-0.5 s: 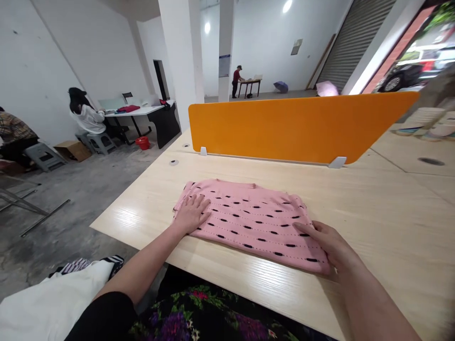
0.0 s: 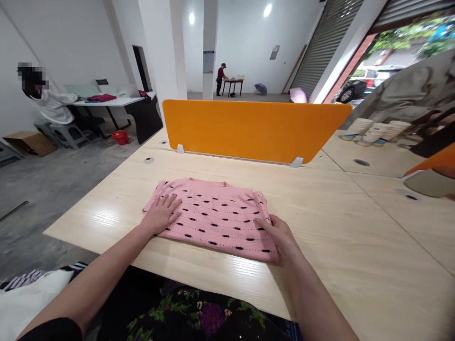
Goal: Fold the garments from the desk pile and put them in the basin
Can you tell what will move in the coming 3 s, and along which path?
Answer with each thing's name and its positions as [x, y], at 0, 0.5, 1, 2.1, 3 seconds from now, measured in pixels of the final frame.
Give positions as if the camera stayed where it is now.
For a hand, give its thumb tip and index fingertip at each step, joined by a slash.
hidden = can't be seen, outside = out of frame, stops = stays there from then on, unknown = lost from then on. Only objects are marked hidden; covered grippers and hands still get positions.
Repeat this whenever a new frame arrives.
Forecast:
pink sweater with black dashes: [212, 216] [218, 221] [178, 222] [164, 231] [175, 240]
left hand: [180, 213]/[181, 200] [215, 237]/[220, 220] [186, 256]/[192, 243] [145, 249]/[138, 236] [149, 258]/[134, 231]

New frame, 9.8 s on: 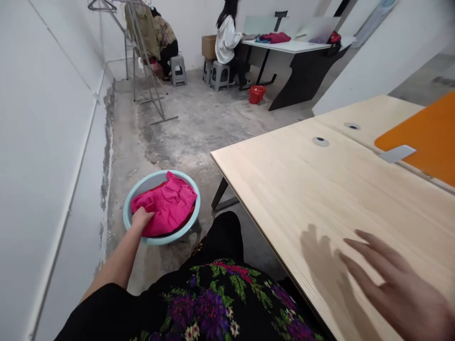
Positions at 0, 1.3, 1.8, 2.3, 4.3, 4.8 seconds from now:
magenta buttoned shirt: [166, 205] hidden outside hidden outside outside
right hand: [351, 259]/[343, 244] [311, 234]/[302, 221] [387, 312]/outside unknown

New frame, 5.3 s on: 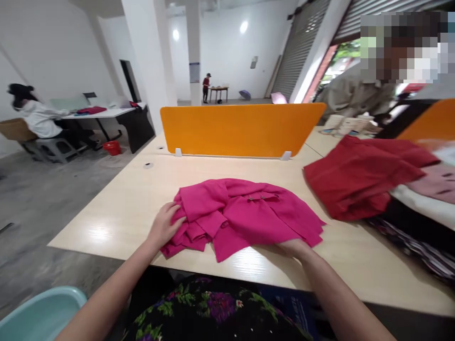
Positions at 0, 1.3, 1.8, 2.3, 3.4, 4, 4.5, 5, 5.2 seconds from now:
magenta buttoned shirt: [242, 216] [235, 216] [238, 226] [218, 224] [215, 223] stops
left hand: [184, 216]/[184, 208] [178, 174]/[170, 167] [183, 208]/[184, 203] [176, 194]/[160, 184] [90, 195]/[74, 188] [175, 228]/[173, 218] [171, 229]/[168, 226] [167, 221]/[159, 214] [166, 226]/[151, 218]

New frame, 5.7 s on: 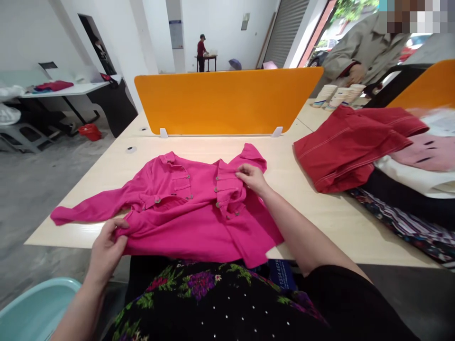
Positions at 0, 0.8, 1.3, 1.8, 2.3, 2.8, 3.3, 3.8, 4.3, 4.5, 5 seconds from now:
magenta buttoned shirt: [199, 208] [200, 205] [199, 202] [202, 189] [203, 194] [199, 194] [205, 195] [204, 197] [204, 202] stops
right hand: [235, 175]/[235, 176] [280, 130]/[279, 127] [227, 173]/[233, 159] [239, 145]/[242, 137] [229, 209]/[231, 197] [229, 204]/[228, 199] stops

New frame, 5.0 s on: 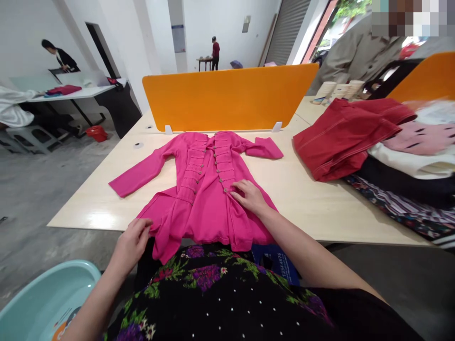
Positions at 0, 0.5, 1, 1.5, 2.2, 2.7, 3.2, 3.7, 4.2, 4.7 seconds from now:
magenta buttoned shirt: [208, 188] [205, 187] [202, 185] [196, 188] [196, 190] [197, 188] [199, 188] [200, 189] [204, 186] [201, 182]
left hand: [151, 228]/[153, 226] [154, 182]/[156, 183] [145, 196]/[140, 202] [132, 209]/[133, 214] [138, 210]/[137, 217] [137, 209]/[136, 217] [138, 209]/[135, 217] [143, 213]/[137, 220] [160, 188]/[156, 189] [155, 167]/[155, 169]
right hand: [231, 191]/[229, 188] [231, 191]/[229, 187] [224, 183]/[224, 184] [192, 153]/[194, 152] [191, 158]/[190, 155] [199, 152]/[200, 148] [190, 182]/[188, 175] [212, 173]/[210, 172] [226, 170]/[224, 169] [216, 154]/[218, 148]

